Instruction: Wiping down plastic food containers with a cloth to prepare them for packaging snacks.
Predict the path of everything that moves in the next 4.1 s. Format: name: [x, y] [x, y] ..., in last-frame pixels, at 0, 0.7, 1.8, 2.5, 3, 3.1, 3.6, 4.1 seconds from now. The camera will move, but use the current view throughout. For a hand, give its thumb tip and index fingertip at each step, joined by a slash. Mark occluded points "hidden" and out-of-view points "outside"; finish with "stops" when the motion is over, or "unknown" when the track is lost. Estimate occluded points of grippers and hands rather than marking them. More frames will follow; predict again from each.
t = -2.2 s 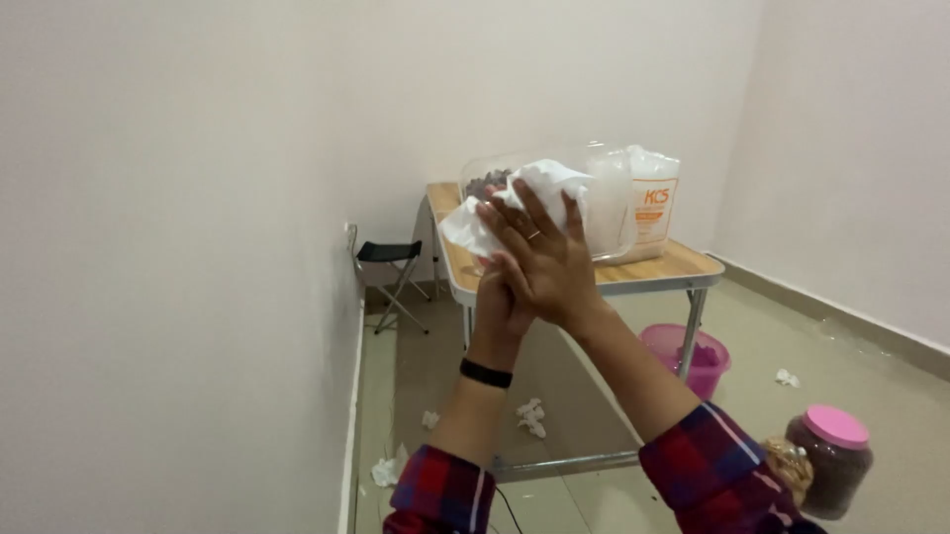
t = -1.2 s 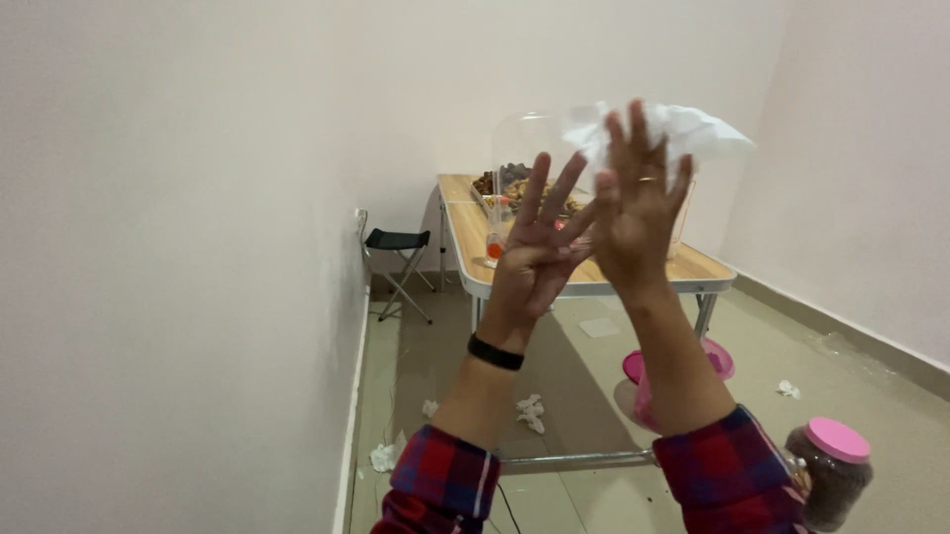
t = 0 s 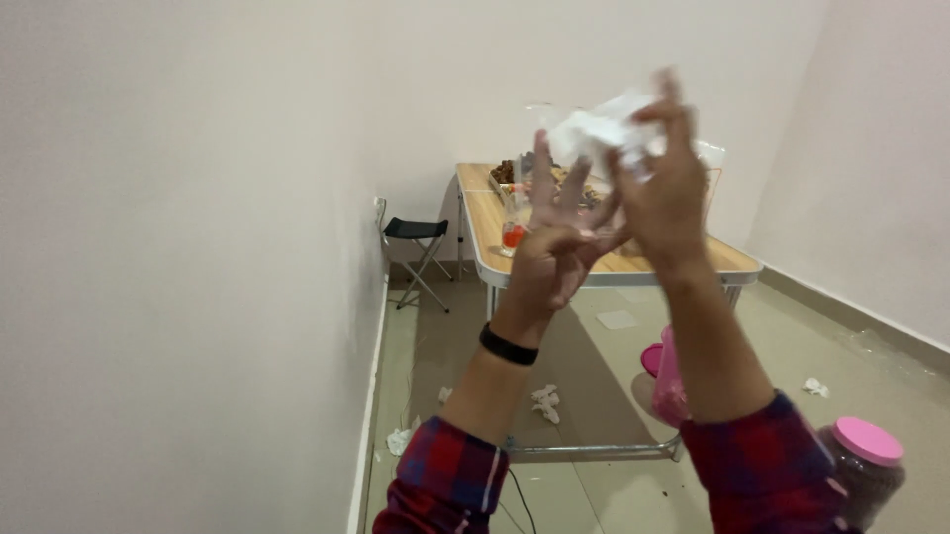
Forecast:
clear plastic lid: [594, 178] [612, 210] [664, 213] [564, 248] outside outside outside outside
white wiping tissue: [606, 133] [625, 126] [713, 187] [547, 182] outside outside outside [527, 9]
left hand: [589, 225]/[538, 133] [604, 282]/[594, 178] [623, 210]/[619, 197] [545, 308]/[545, 282] outside outside outside outside
right hand: [607, 145]/[629, 126] [603, 166]/[614, 121] [710, 206]/[719, 161] [561, 200]/[532, 172] outside outside outside [521, 20]/[524, 1]

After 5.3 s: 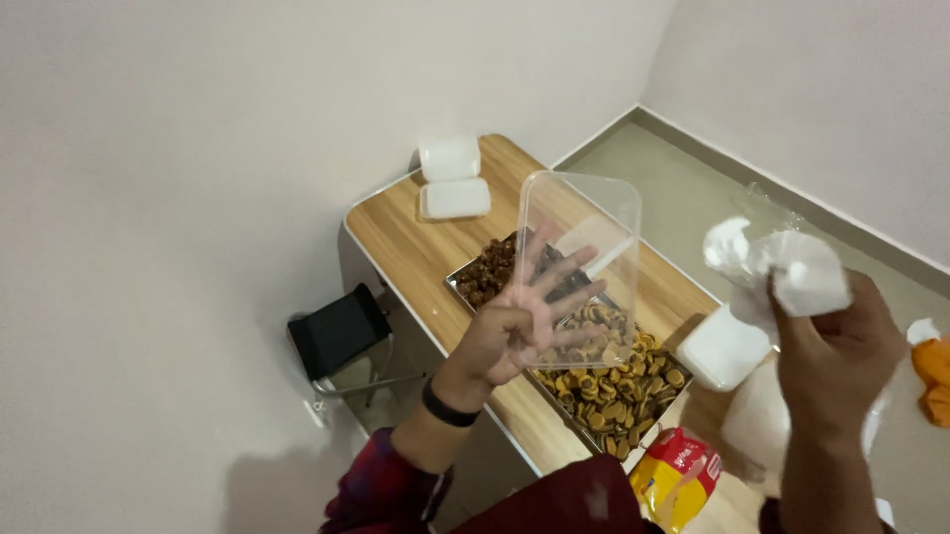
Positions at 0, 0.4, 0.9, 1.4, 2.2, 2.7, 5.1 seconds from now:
clear plastic lid: [577, 270] [580, 355] [484, 351] [463, 338] [520, 353] [570, 348] hidden
white wiping tissue: [779, 270] [603, 258] [513, 334] [517, 328] [539, 412] hidden hidden
left hand: [544, 336]/[546, 222] [561, 369]/[564, 291] [457, 339]/[470, 341] [454, 269]/[482, 279] [470, 300]/[511, 314] [551, 355]/[577, 335] [431, 266]/[422, 269]
right hand: [774, 275]/[802, 268] [622, 280]/[617, 284] [529, 339]/[521, 357] [519, 333]/[513, 345] [564, 417]/[562, 403] unknown

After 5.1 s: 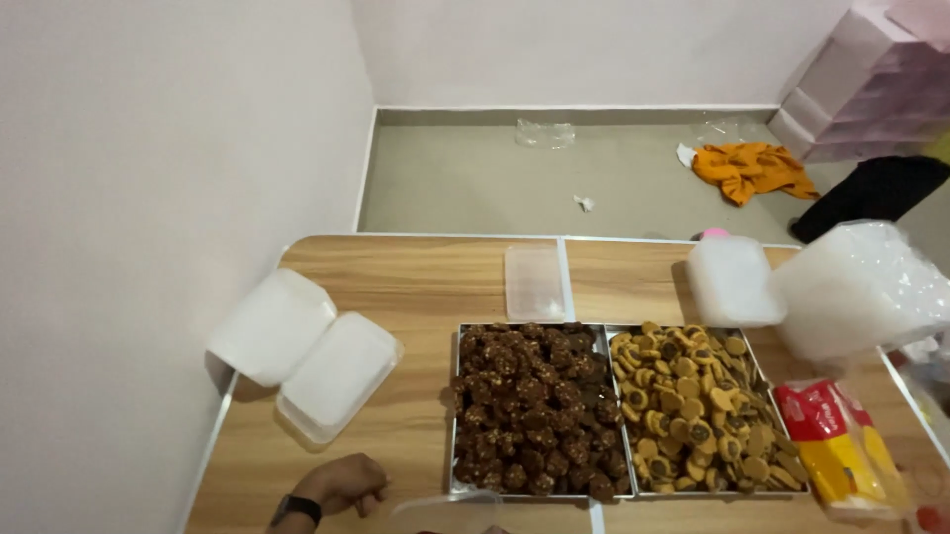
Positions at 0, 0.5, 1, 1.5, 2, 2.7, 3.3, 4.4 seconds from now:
clear plastic lid: hidden outside outside [419, 465] stops
white wiping tissue: hidden hidden outside [446, 487] [434, 494] [449, 490] [446, 491] [447, 483]
left hand: [385, 478]/[381, 497] [372, 487]/[356, 497] [377, 494]/[369, 499] [366, 425]/[411, 426] [415, 432]/[423, 446] [413, 434]/[427, 441] [416, 430]/[430, 438] [420, 428]/[431, 435]

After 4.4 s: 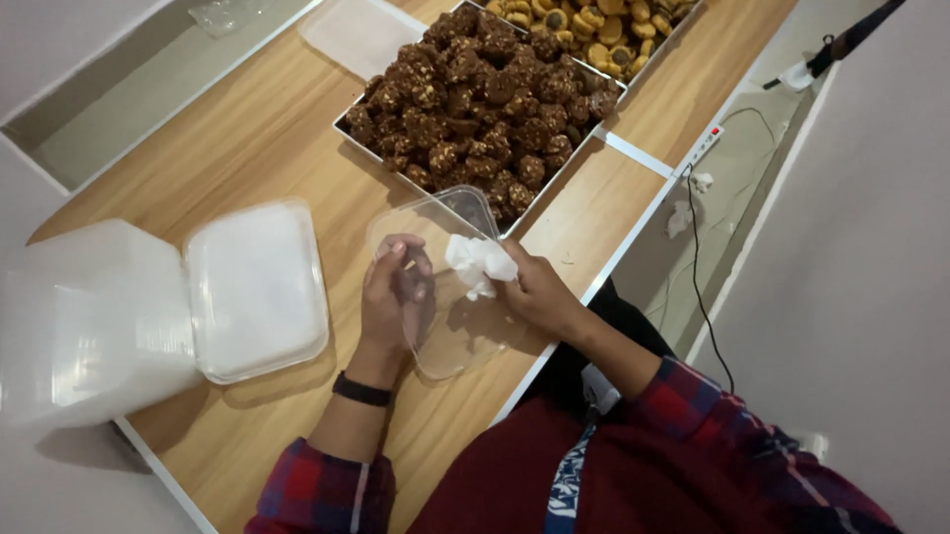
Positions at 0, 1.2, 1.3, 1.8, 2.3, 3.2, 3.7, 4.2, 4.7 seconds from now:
clear plastic lid: [445, 282] [450, 291] [450, 291] [438, 345] [461, 374] [476, 348] [475, 352] [475, 347] [476, 357]
white wiping tissue: [478, 263] [482, 269] [483, 266] [503, 252] [443, 331] [438, 377] [454, 319] [432, 394] [456, 296]
left hand: [400, 244]/[417, 241] [393, 249]/[417, 242] [389, 246]/[415, 233] [423, 260]/[429, 226] [457, 255]/[457, 259] [423, 254]/[439, 257] [443, 241]/[441, 249] stops
right hand: [499, 272]/[482, 244] [502, 278]/[482, 248] [505, 274]/[484, 245] [519, 256]/[524, 238] [468, 393]/[431, 366] [479, 428]/[430, 399] [462, 392]/[446, 357] [463, 432]/[437, 410] [466, 337]/[461, 331]

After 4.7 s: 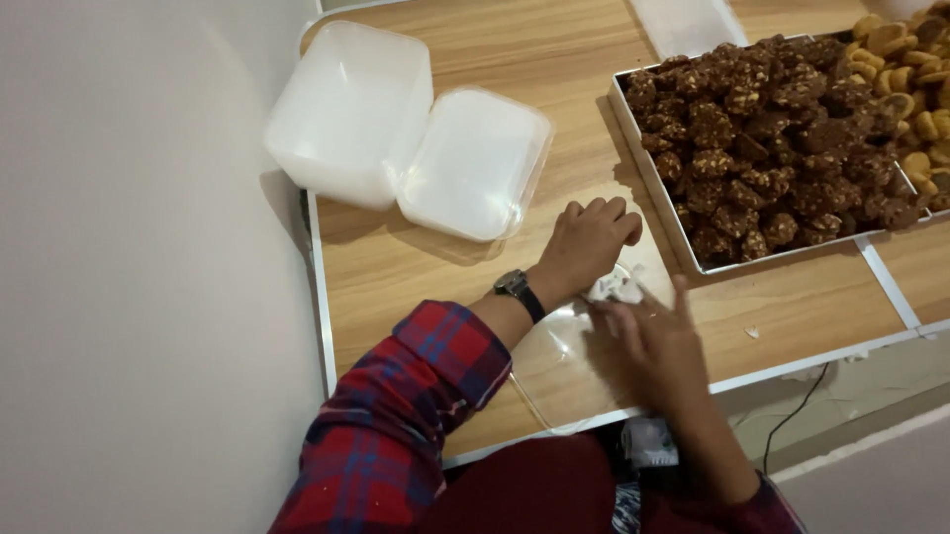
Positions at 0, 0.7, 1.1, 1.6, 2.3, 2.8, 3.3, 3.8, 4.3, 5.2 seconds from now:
clear plastic lid: [588, 350] [603, 340] [621, 337] [615, 346] [626, 339] [609, 355] [608, 350] [590, 362] [589, 363] [622, 344]
white wiping tissue: [615, 288] [550, 356] [571, 385] [635, 315] [600, 325] [652, 283] [559, 341] [589, 321] [620, 303] [640, 333]
left hand: [626, 232]/[626, 240] [643, 255]/[633, 267] [617, 247]/[635, 260] [625, 254]/[659, 247] [639, 256]/[636, 265] [645, 265]/[648, 270] [654, 271]/[650, 270] [654, 275]/[649, 273] [651, 275]/[647, 272] [637, 251]/[636, 261]
right hand: [600, 327]/[595, 319] [562, 379]/[561, 322] [570, 441]/[577, 341] [609, 380]/[629, 308] [603, 363]/[595, 331] [601, 328]/[614, 309] [570, 359]/[573, 344] [594, 335]/[599, 317] [618, 324]/[618, 298] [639, 380]/[628, 332]

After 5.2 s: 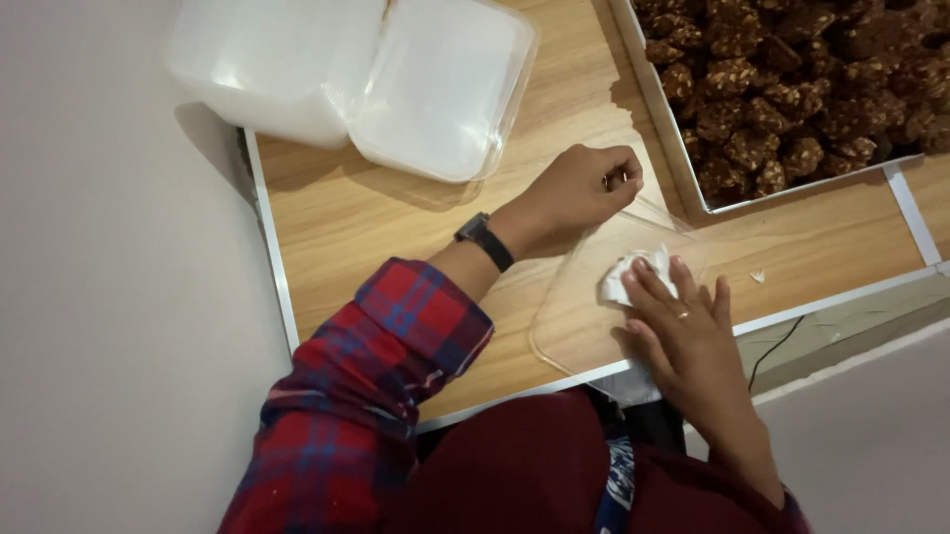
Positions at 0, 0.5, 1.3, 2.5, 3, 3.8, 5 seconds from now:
clear plastic lid: [616, 291] [597, 275] [614, 277] stops
white wiping tissue: [635, 277] [580, 337] [655, 249] [548, 329] [548, 341] [551, 337] [660, 260]
left hand: [636, 185]/[635, 197] [636, 175]/[617, 181] [638, 191]/[628, 196] [641, 185]/[623, 197] [637, 189]/[614, 198] [639, 186]/[619, 196] [635, 175]/[615, 185]
right hand: [632, 328]/[622, 277] [591, 377]/[567, 337] [627, 300]/[643, 243] [567, 373]/[548, 319] [565, 382]/[541, 341] [556, 390]/[540, 344] [661, 317]/[646, 273]

